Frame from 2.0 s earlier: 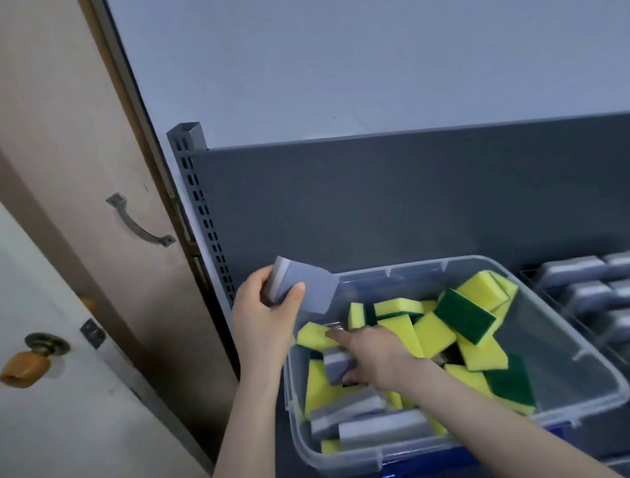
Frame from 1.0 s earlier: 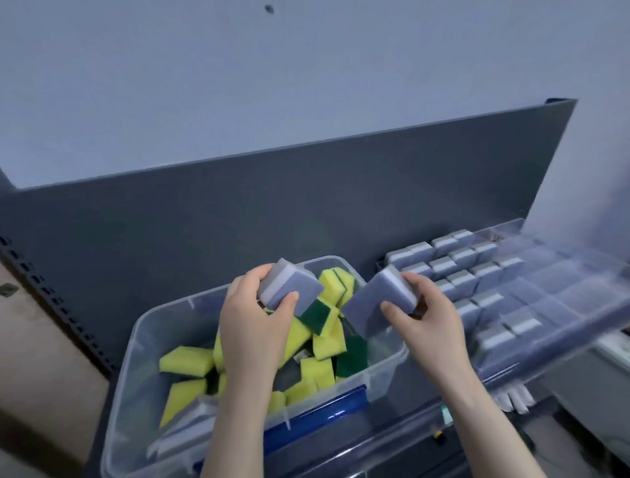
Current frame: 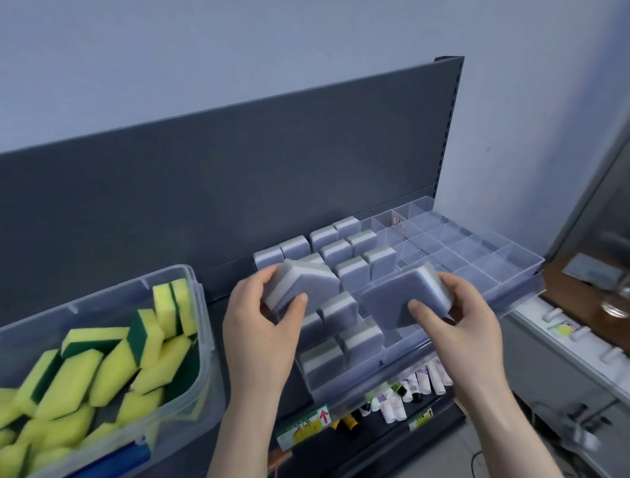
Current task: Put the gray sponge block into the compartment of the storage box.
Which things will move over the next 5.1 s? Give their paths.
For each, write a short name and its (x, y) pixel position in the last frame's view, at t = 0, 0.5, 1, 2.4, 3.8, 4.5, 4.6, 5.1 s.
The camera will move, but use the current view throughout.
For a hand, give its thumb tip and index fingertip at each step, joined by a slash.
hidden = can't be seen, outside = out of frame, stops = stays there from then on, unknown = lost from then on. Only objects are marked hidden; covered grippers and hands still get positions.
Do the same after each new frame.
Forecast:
gray sponge block: (302, 287) (352, 230) (377, 242) (389, 277) hidden (363, 315) hidden hidden
gray sponge block: (404, 298) (418, 242) (417, 248) (411, 267) (409, 243) hidden hidden hidden
left hand: (301, 295)/(280, 265) (343, 248)/(329, 224) (366, 261)/(352, 237) (379, 291)/(373, 269) (286, 316)/(269, 301) outside outside outside
right hand: (414, 305)/(425, 278) (423, 244)/(430, 227) (418, 254)/(416, 231) (415, 270)/(396, 259) (347, 277)/(326, 266) (154, 402)/(131, 383) (124, 427)/(98, 407) outside

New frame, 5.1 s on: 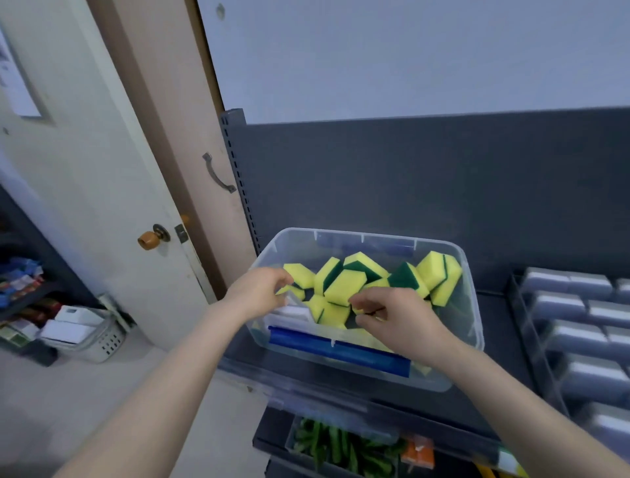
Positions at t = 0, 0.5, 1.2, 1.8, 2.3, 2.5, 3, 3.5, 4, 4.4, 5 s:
gray sponge block: (292, 316) (300, 313) (313, 256) (311, 235) (265, 214) (266, 222) (262, 213) (301, 215) (393, 249) (586, 347) outside
gray sponge block: hidden hidden (277, 268) (277, 268) (277, 268) (277, 270) (294, 235) (348, 234) (464, 290) outside outside
left hand: (287, 297)/(293, 280) (298, 287)/(304, 286) (301, 235)/(305, 231) (309, 233)/(312, 225) (272, 205)/(265, 202) (272, 214)/(267, 210) (266, 204)/(261, 193) (307, 208)/(299, 195) (394, 234)/(390, 215) (582, 333)/(569, 303) outside
right hand: (358, 314)/(347, 299) (336, 282)/(328, 272) (326, 253)/(332, 244) (345, 230)/(341, 227) (303, 249)/(308, 245) (284, 273)/(302, 261) (311, 245)/(314, 240) (373, 248)/(385, 233) (494, 310)/(517, 294) outside outside

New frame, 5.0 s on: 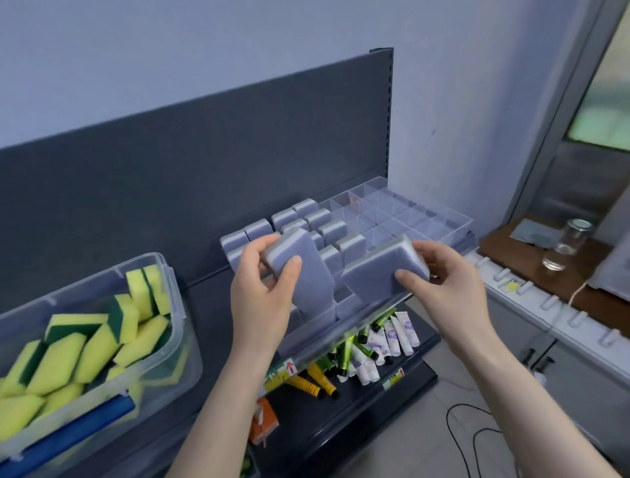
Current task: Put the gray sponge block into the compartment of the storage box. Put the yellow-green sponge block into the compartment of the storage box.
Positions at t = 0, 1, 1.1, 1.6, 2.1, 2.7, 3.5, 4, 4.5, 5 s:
gray sponge block: (300, 271) (328, 237) (331, 236) (343, 251) (348, 266) (349, 277) (341, 279) stops
gray sponge block: (385, 271) (378, 225) (379, 223) (384, 235) (383, 241) (372, 260) (372, 253) stops
left hand: (293, 257)/(281, 236) (325, 242)/(307, 216) (331, 241)/(311, 214) (340, 260)/(338, 233) (349, 268)/(345, 246) (349, 277)/(343, 257) (303, 272)/(290, 255) (135, 354)/(125, 335) (28, 381)/(29, 360) (63, 335)/(67, 318)
right hand: (397, 273)/(404, 245) (385, 235)/(380, 210) (384, 234)/(379, 208) (386, 244)/(375, 224) (383, 247)/(364, 232) (373, 264)/(354, 258) (341, 241)/(320, 228) (225, 292)/(203, 277) (136, 312)/(122, 300) (121, 286)/(106, 275)

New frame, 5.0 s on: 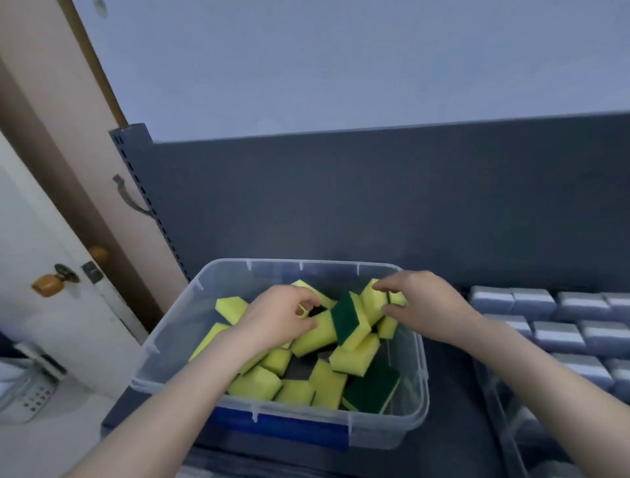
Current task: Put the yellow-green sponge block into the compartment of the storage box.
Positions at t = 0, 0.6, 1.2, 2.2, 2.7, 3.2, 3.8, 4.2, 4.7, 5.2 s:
yellow-green sponge block: (349, 320) (354, 320) (315, 284) (399, 296) outside outside outside outside outside outside
yellow-green sponge block: (372, 300) (375, 304) (355, 280) (525, 356) outside outside outside outside outside outside
left hand: (316, 320)/(321, 303) (360, 318)/(354, 279) (313, 285)/(318, 259) (398, 298)/(397, 259) outside outside outside outside outside outside
right hand: (382, 303)/(369, 281) (392, 302)/(366, 295) (365, 283)/(360, 266) (544, 373)/(568, 342) outside outside outside outside outside outside

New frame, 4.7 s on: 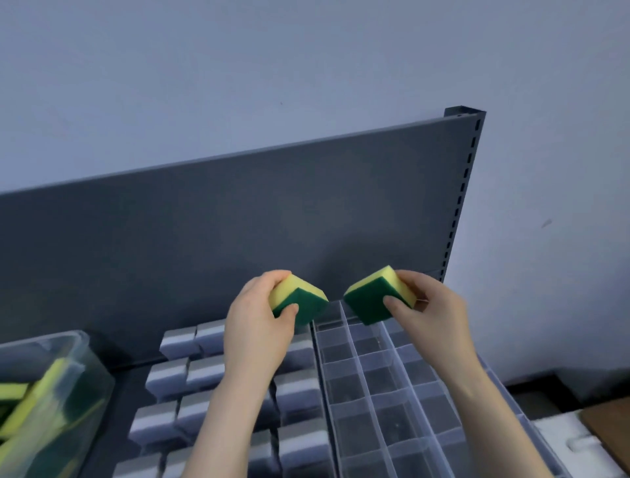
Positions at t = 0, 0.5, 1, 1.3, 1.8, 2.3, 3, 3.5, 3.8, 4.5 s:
yellow-green sponge block: (299, 300) (325, 302) (331, 313) (334, 313) (338, 315) (326, 319) stops
yellow-green sponge block: (379, 296) (374, 293) (369, 305) (363, 305) (356, 312) (361, 310) stops
left hand: (290, 305)/(289, 273) (317, 304)/(320, 283) (312, 314)/(329, 297) (314, 306)/(334, 295) (319, 315)/(333, 306) (330, 309)/(327, 280) (180, 398)/(168, 374) outside outside outside
right hand: (389, 299)/(388, 272) (383, 297)/(386, 277) (385, 302)/(366, 286) (377, 295)/(355, 289) (376, 310)/(359, 310) (371, 300)/(360, 278) (312, 343)/(305, 316) (108, 458)/(108, 413) outside outside

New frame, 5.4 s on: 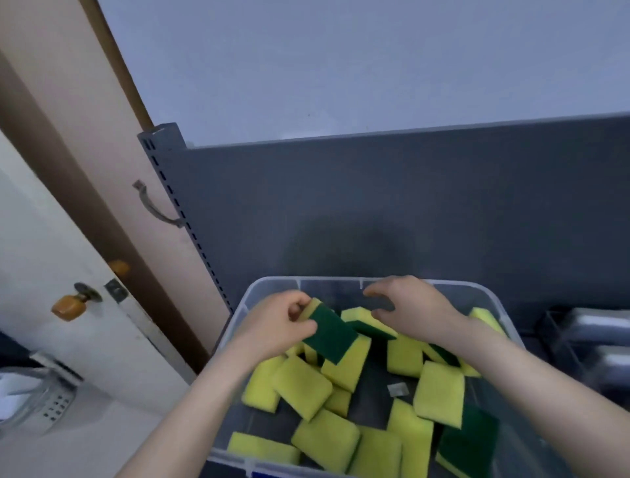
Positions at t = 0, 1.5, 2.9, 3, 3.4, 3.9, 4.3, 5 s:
yellow-green sponge block: (328, 331) (320, 320) outside outside outside outside outside outside
yellow-green sponge block: (368, 322) (415, 355) outside outside outside outside outside outside
left hand: (313, 323)/(317, 315) (314, 319)/(319, 303) outside outside outside outside outside outside
right hand: (372, 307)/(362, 286) (410, 356)/(427, 325) unknown

